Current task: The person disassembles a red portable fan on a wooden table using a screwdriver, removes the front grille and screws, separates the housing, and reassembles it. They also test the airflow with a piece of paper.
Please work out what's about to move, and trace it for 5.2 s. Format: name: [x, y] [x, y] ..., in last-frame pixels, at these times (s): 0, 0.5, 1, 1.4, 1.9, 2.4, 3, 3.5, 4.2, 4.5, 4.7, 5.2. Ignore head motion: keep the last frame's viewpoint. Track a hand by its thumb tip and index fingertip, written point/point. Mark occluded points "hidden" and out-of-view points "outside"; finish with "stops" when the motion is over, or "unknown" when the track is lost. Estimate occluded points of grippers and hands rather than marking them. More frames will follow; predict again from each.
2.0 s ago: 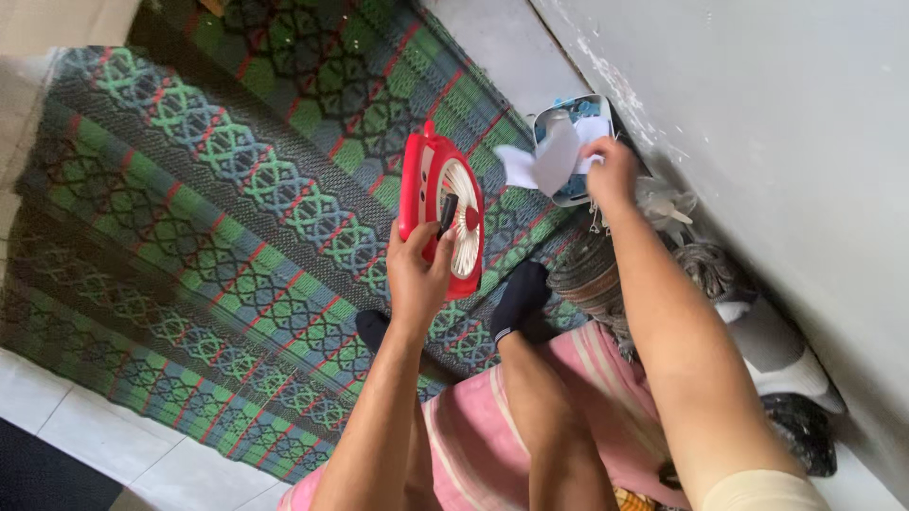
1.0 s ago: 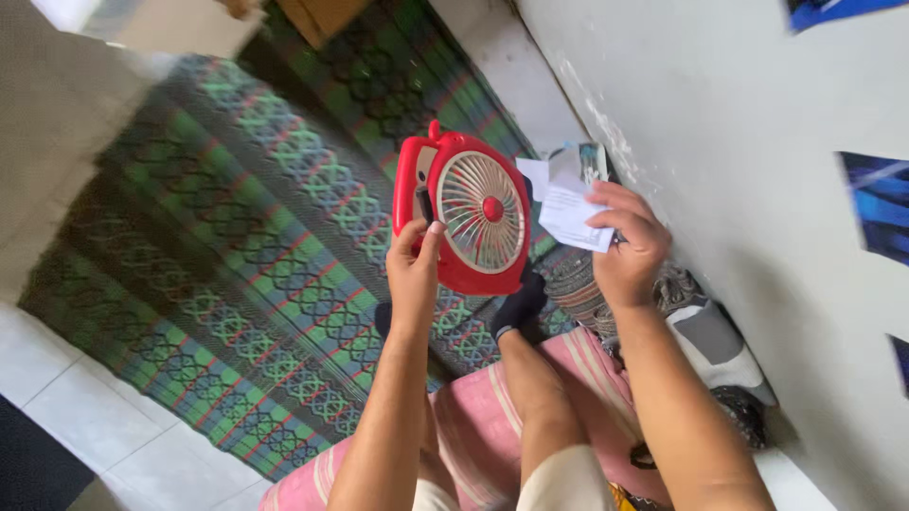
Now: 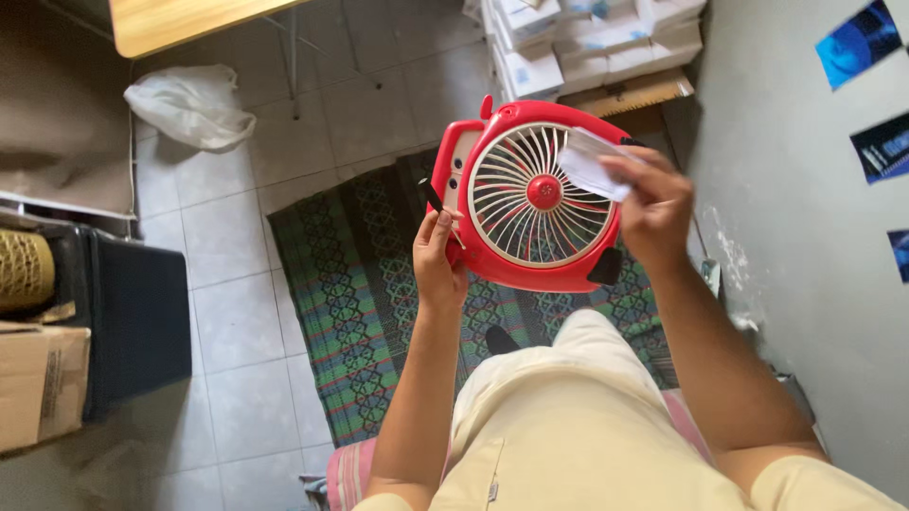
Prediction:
red fan housing with white grille: [531, 196] [401, 144] [252, 44] [184, 27] outside outside outside outside outside outside outside outside
black-handled screwdriver: [439, 207] [338, 164] [207, 78] [140, 63] [4, 29] outside outside outside outside outside outside outside
white printed paper slip: [594, 165] [456, 135] [289, 32] [222, 33] outside outside outside outside outside outside outside outside
small round red fan hub cap: [544, 192] [408, 136] [271, 76] [165, 30] outside outside outside outside outside outside outside outside
left hand: [443, 212]/[452, 215] [349, 172]/[359, 173] [222, 92]/[234, 92] [158, 78]/[169, 78] [27, 44]/[40, 47] [20, 15]/[34, 19] outside outside outside outside outside outside
right hand: [635, 193]/[608, 162] [462, 109]/[479, 85] [300, 42]/outside [219, 28]/[205, 19] outside outside outside outside outside outside outside outside

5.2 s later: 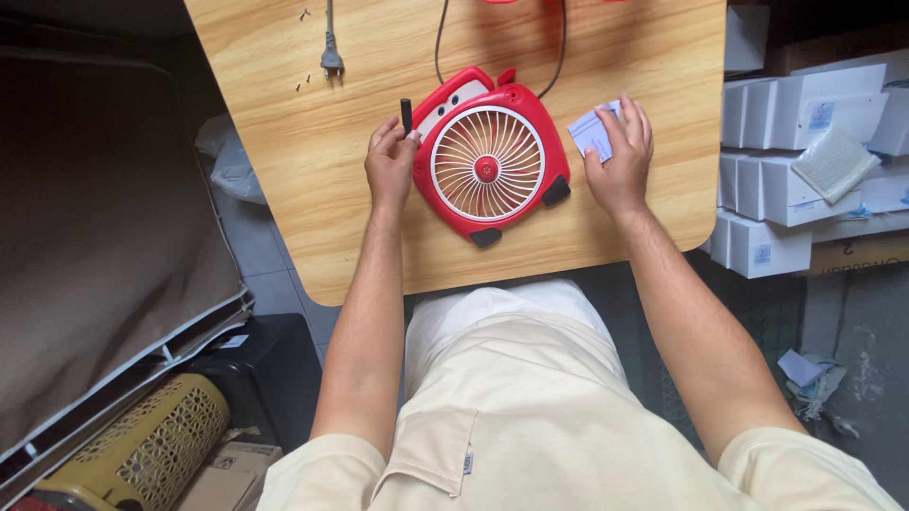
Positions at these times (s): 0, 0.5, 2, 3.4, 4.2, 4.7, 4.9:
black-handled screwdriver: [408, 128] [366, 130] [370, 98] stops
left hand: [415, 135]/[412, 133] [372, 133]/[364, 129] [475, 209]/[447, 153] [471, 208]/[445, 153] [468, 205]/[440, 153] stops
right hand: [593, 149]/[600, 109] [490, 163]/[475, 141] [481, 176]/[495, 167] [481, 178]/[489, 151] [481, 177]/[482, 155] [494, 182]/[472, 163] [481, 181]/[485, 157]

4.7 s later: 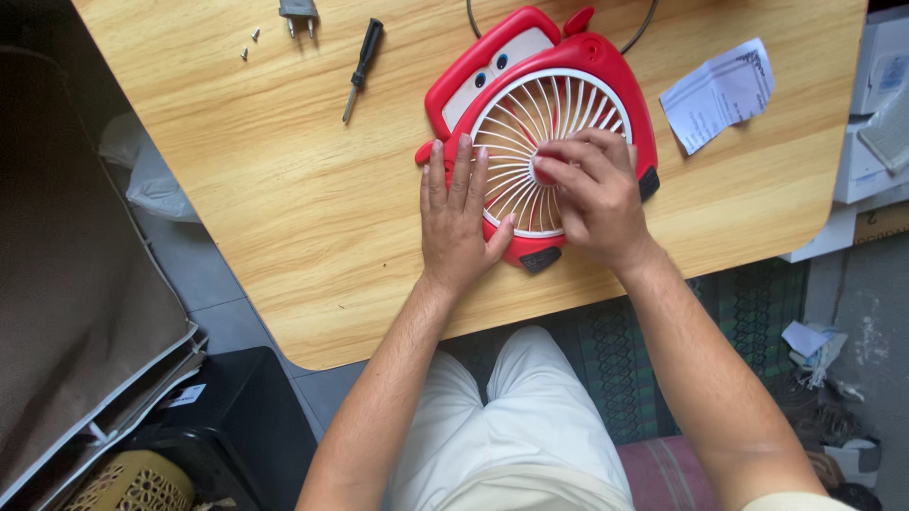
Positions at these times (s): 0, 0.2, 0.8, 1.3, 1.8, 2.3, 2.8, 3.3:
small round red fan hub cap: [545, 166] [549, 165] [550, 165] [551, 164] [551, 162] [541, 198] [532, 229] [527, 229]
right hand: [563, 187]/[539, 162] [542, 187]/[555, 151] [539, 191]/[560, 147] [566, 194]/[538, 163] [539, 203]/[528, 170] [538, 189]/[537, 160] [558, 177]/[555, 157] [523, 247]/[530, 220]

